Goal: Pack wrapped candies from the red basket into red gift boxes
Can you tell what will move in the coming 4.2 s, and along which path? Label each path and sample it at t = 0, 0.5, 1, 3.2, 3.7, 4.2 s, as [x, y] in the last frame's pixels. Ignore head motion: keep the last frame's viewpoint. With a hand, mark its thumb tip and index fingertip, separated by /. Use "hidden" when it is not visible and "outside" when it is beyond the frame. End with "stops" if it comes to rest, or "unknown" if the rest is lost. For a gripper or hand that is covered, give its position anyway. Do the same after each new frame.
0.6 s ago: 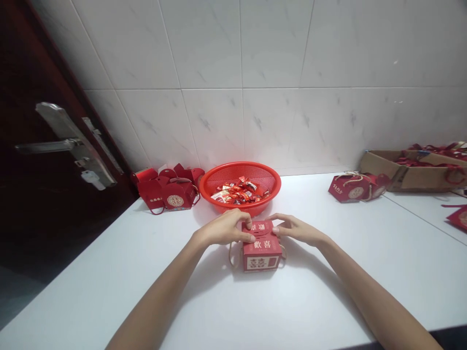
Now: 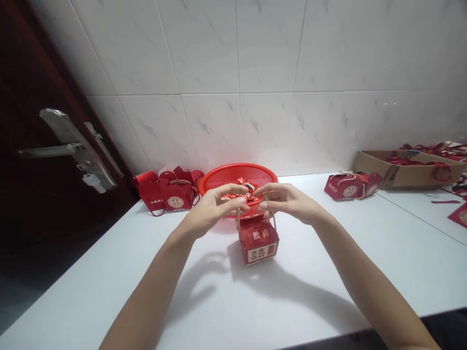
red gift box with cream handles: [258, 240] [259, 236] [264, 235] [377, 200] stops
left hand: [250, 201]/[252, 197] [253, 216]/[260, 180] [261, 221]/[260, 191] [229, 190]/[230, 189] [177, 184]/[176, 181] [176, 194]/[169, 201]
right hand: [257, 205]/[253, 200] [246, 204]/[250, 193] [263, 207]/[252, 200] [315, 190]/[310, 193] unknown

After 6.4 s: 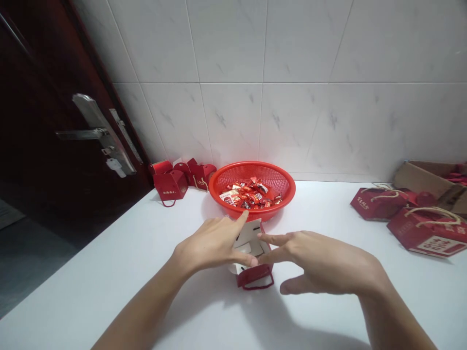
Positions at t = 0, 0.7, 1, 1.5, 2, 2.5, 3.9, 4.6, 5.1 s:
red gift box with red handles: [252, 261] [256, 268] [252, 262] [246, 266] [245, 266] [245, 267] [244, 244] stops
left hand: [259, 261]/[248, 226] [256, 251]/[244, 252] [249, 222]/[227, 243] [236, 228]/[224, 233] [244, 225]/[226, 233] [244, 231]/[231, 238] [239, 197]/[237, 193] [241, 204]/[239, 199] [247, 210]/[248, 202]
right hand: [283, 286]/[257, 265] [313, 341]/[264, 292] [307, 335]/[263, 291] [299, 337]/[253, 297] [294, 316]/[252, 284] [275, 267]/[260, 240] [255, 193]/[254, 191] [254, 194]/[253, 192] [263, 186]/[263, 176]

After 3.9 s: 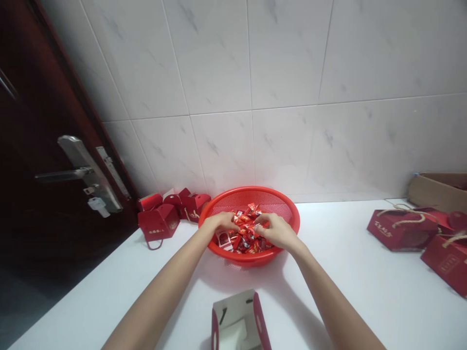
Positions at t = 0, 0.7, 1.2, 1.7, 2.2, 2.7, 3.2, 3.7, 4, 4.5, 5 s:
left hand: [237, 231]/[235, 226] [240, 241]/[238, 234] [247, 248]/[248, 237] [251, 225]/[243, 229] unknown
right hand: [255, 228]/[253, 224] [253, 230]/[252, 226] [263, 218]/[263, 205] [267, 211]/[270, 200] [270, 209]/[274, 198] [267, 202]/[275, 196] [269, 208]/[273, 195] [269, 211]/[266, 196] [261, 213]/[262, 208] [266, 213]/[267, 205] [264, 208]/[269, 205]

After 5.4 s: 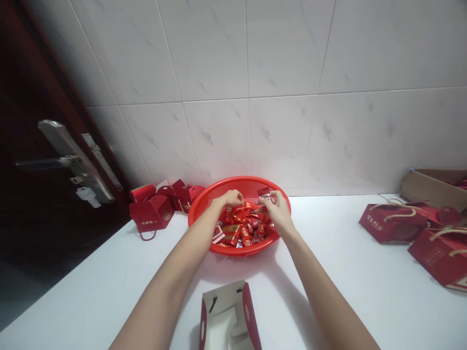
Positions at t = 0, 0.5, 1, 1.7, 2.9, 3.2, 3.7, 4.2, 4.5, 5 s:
left hand: [241, 208]/[240, 206] [260, 209]/[260, 209] [261, 202]/[261, 203] [264, 188]/[265, 192] [242, 232]/[249, 225] [244, 214]/[251, 213] [244, 213]/[243, 211] [235, 221]/[232, 212] [244, 212]/[244, 203] [243, 233]/[240, 226]
right hand: [261, 198]/[266, 195] [269, 196]/[267, 193] [269, 194]/[270, 194] [267, 189]/[271, 190] [267, 192]/[268, 191] stops

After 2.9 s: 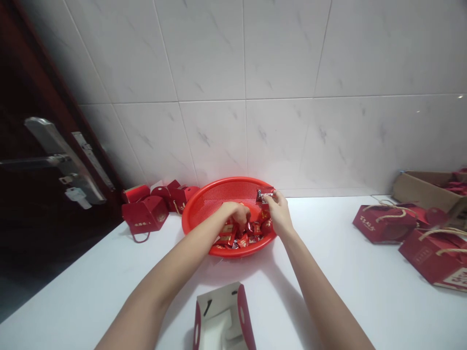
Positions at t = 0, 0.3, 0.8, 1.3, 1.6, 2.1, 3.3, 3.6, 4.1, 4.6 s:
left hand: [238, 234]/[245, 227] [240, 215]/[247, 214] [240, 214]/[239, 212] [231, 223]/[228, 213] [240, 214]/[240, 204] [239, 235]/[236, 228] unknown

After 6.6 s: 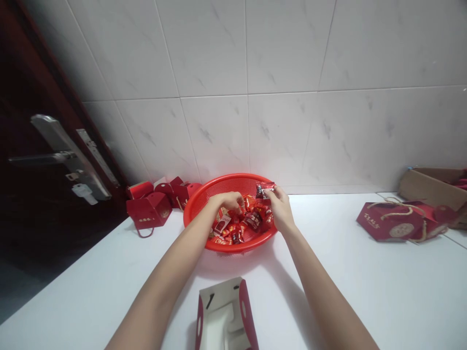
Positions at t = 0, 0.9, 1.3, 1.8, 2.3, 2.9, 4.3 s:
left hand: [238, 216]/[242, 213] [243, 234]/[242, 225] [247, 220]/[247, 215] [262, 186]/[249, 189] [262, 182]/[254, 189] [260, 180]/[256, 192] [237, 225]/[237, 216]

